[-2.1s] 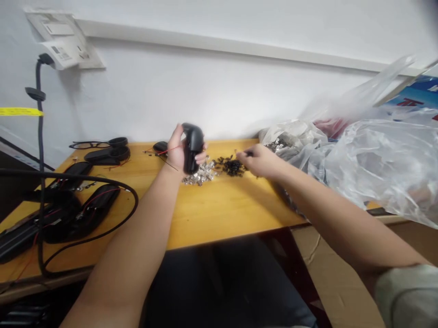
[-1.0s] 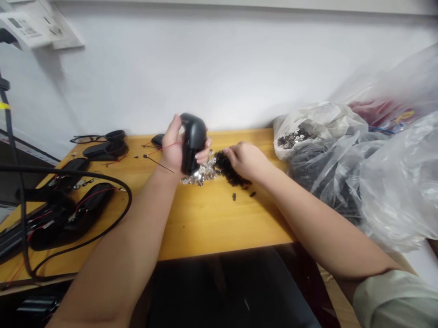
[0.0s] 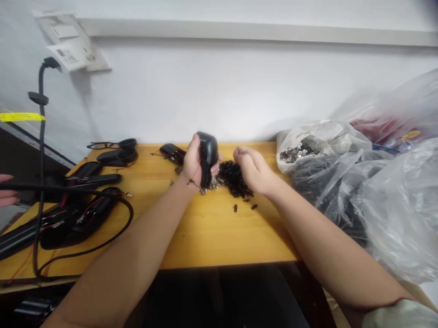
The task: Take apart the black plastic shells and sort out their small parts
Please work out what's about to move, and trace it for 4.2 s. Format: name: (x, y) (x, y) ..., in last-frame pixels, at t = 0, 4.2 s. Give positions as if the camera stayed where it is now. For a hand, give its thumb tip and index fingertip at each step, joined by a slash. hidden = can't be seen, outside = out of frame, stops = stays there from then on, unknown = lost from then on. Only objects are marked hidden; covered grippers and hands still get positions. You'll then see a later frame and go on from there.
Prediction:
left hand: (195, 130)/(215, 151) (207, 140)/(200, 140)
right hand: (239, 153)/(241, 164) (221, 155)/(223, 164)

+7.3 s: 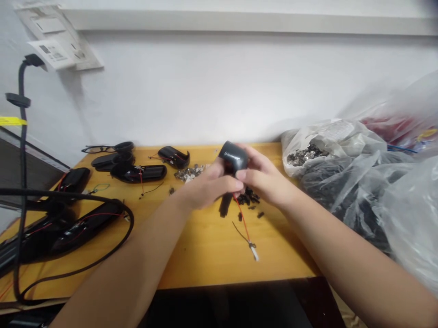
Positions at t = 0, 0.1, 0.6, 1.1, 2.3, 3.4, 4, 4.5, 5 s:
black plastic shell with red wire: (231, 169) (232, 168) (233, 170) (235, 168) (225, 159) (222, 156) (229, 163) (231, 165) (229, 159)
right hand: (231, 174)/(227, 150) (232, 174)/(228, 150) (235, 175)/(231, 153) (236, 174)/(229, 152) (232, 174)/(229, 164) (234, 171)/(228, 166) (238, 181)/(227, 178) (241, 185)/(229, 184) (242, 182)/(230, 182)

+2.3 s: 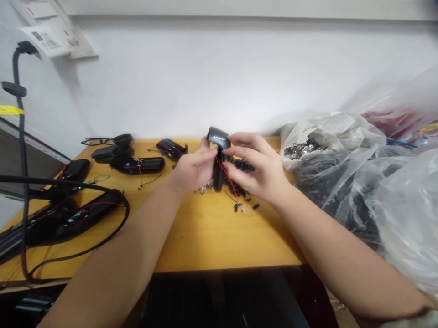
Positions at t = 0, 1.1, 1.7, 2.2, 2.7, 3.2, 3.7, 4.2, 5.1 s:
black plastic shell with red wire: (219, 151) (217, 148) (224, 156) (226, 157) (224, 151) (220, 146) (220, 146) (222, 145) (226, 150)
left hand: (223, 149)/(225, 140) (228, 159)/(213, 120) (229, 181)/(226, 142) (231, 180)/(221, 171) (225, 176)/(218, 169) (226, 171)/(220, 163) (228, 171)/(221, 164) (232, 168)/(232, 160) (232, 182)/(240, 159)
right hand: (227, 166)/(223, 156) (228, 163)/(222, 158) (233, 173)/(222, 170) (235, 177)/(224, 176) (237, 174)/(224, 174) (231, 164)/(230, 159) (231, 164)/(231, 162) (226, 168)/(235, 150) (231, 162)/(217, 140)

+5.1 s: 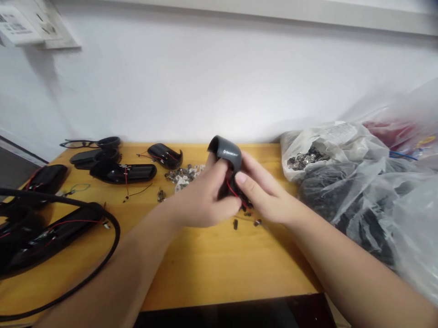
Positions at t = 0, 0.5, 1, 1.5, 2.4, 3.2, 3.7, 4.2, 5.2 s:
black plastic shell with red wire: (228, 161) (226, 163) (228, 163) (226, 164) (227, 162) (229, 168) (232, 172) (229, 166) (230, 168)
right hand: (235, 177)/(218, 149) (230, 181)/(220, 149) (235, 180)/(219, 150) (233, 174)/(211, 157) (230, 182)/(216, 155) (239, 167)/(215, 157) (238, 169)/(219, 159) (230, 177)/(218, 156) (218, 180)/(221, 160)

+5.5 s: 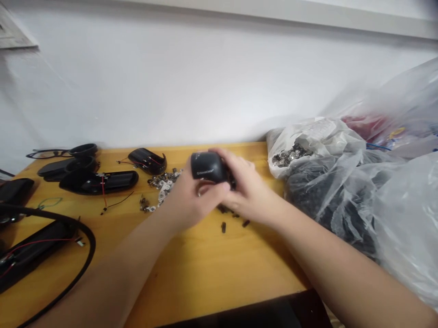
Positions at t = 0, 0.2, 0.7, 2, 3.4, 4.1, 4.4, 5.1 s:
black plastic shell with red wire: (209, 169) (210, 171) (215, 187) (196, 164) (208, 174) (210, 176) (209, 179) (220, 188)
left hand: (230, 187)/(226, 178) (229, 177)/(222, 178) (231, 196)/(226, 187) (210, 159)/(200, 149) (218, 170)/(213, 165) (218, 174)/(212, 163) (216, 173)/(210, 168) (216, 166)/(208, 189)
right hand: (208, 191)/(205, 157) (212, 190)/(207, 159) (216, 212)/(213, 169) (220, 163)/(227, 173) (209, 186)/(229, 191) (208, 192)/(235, 196) (210, 192)/(238, 196) (214, 176)/(231, 185)

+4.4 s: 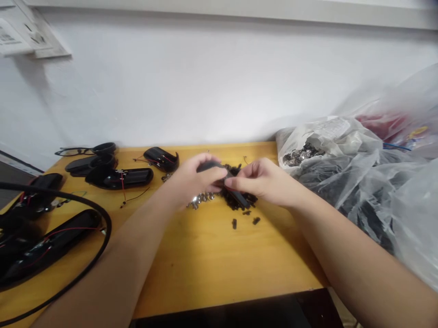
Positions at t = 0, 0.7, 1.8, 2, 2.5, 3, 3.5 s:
black plastic shell with red wire: (221, 176) (232, 184) (221, 169) (220, 169) (224, 170) (230, 178) (219, 172)
left hand: (228, 170)/(222, 165) (228, 163)/(220, 186) (230, 157)/(229, 170) stops
right hand: (222, 188)/(249, 193) (227, 172)/(243, 182) (235, 165)/(232, 165) (234, 165)/(231, 164) (233, 163)/(230, 172) (229, 168)/(230, 171) (229, 171)/(223, 168)

